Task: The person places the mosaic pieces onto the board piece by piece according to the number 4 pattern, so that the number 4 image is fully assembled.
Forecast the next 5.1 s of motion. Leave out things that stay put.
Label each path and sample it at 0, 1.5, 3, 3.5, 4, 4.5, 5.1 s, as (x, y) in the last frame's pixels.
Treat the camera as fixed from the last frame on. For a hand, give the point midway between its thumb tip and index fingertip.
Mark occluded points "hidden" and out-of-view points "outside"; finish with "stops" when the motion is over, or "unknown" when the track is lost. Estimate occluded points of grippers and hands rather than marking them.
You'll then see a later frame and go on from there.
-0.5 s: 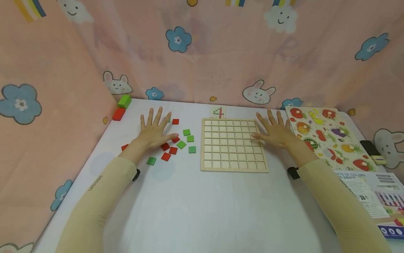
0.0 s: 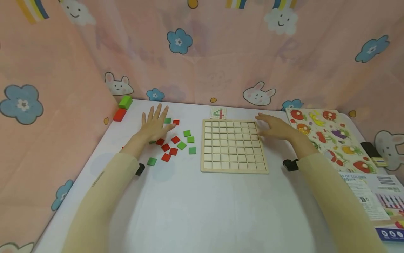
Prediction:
green square tile: (168, 121) (170, 121) (238, 125) stops
green square tile: (193, 150) (193, 150) (193, 150) (193, 150) (193, 150) (195, 149) (224, 126)
left hand: (172, 115) (171, 120) (238, 123) (214, 118) (193, 146) (197, 150) (226, 126)

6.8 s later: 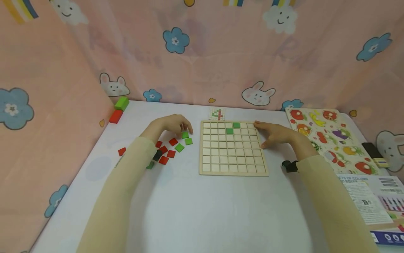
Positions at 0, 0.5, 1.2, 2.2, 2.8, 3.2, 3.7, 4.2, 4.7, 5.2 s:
lime green square tile: (185, 135) (189, 131) (223, 136) stops
lime green square tile: (189, 141) (189, 141) (189, 141) (189, 141) (190, 137) (210, 138) (215, 145) stops
green square tile: (149, 142) (149, 142) (149, 142) (149, 142) (149, 142) (149, 142) (149, 142) (149, 142) (149, 142) (160, 133)
left hand: (188, 134) (190, 129) (224, 133) (200, 138) (191, 138) (211, 136) (215, 144) (183, 134) (151, 141) (162, 132)

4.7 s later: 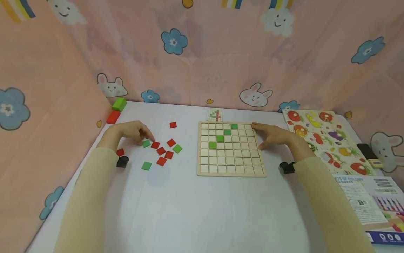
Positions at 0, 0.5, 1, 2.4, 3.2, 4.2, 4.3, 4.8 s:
green square tile: (146, 143) (158, 134) (206, 145) (213, 152) stops
lime green square tile: (177, 149) (177, 149) (177, 149) (177, 149) (192, 144) (221, 153) stops
left hand: (149, 142) (160, 132) (206, 142) (180, 148) (195, 142) (217, 145) (207, 143) (155, 159)

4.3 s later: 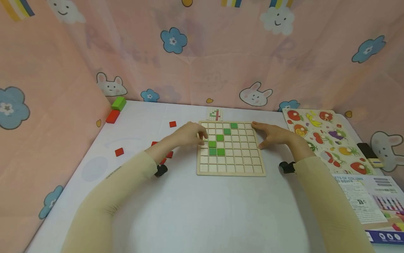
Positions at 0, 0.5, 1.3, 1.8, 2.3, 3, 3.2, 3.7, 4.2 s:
green square tile: (146, 166) (146, 166) (163, 147) (216, 146) (229, 150) stops
red square tile: (172, 124) (172, 124) (172, 124) (172, 124) (172, 124) (172, 124) (172, 124) (175, 123) (220, 123)
left hand: (206, 142) (155, 159) (164, 147) (217, 146) (232, 149) (193, 115) (179, 118) (177, 121) (219, 120)

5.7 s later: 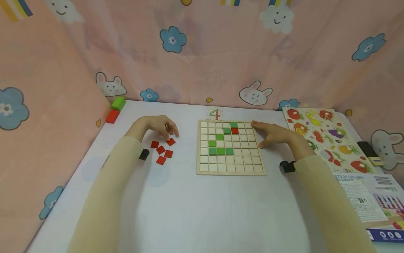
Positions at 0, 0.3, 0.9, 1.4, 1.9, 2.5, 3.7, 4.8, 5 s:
red square tile: (170, 141) (171, 141) (198, 128) (236, 134) (236, 138) stops
red square tile: (155, 144) (155, 144) (155, 144) (155, 144) (155, 144) hidden (164, 138) (237, 144) (238, 145)
left hand: (175, 137) (172, 142) (200, 128) (236, 132) (238, 135) (203, 123) (168, 137) (239, 141) (238, 143)

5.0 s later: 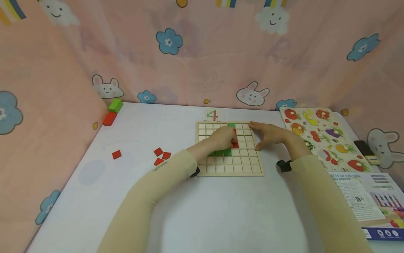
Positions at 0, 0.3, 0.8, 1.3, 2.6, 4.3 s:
red square tile: (158, 152) (158, 152) (158, 152) (159, 148) (236, 152) (235, 153)
red square tile: (166, 155) (166, 155) (166, 155) (166, 155) (166, 155) (186, 148)
left hand: (236, 144) (219, 135) (160, 148) (160, 149) (237, 151) (188, 146)

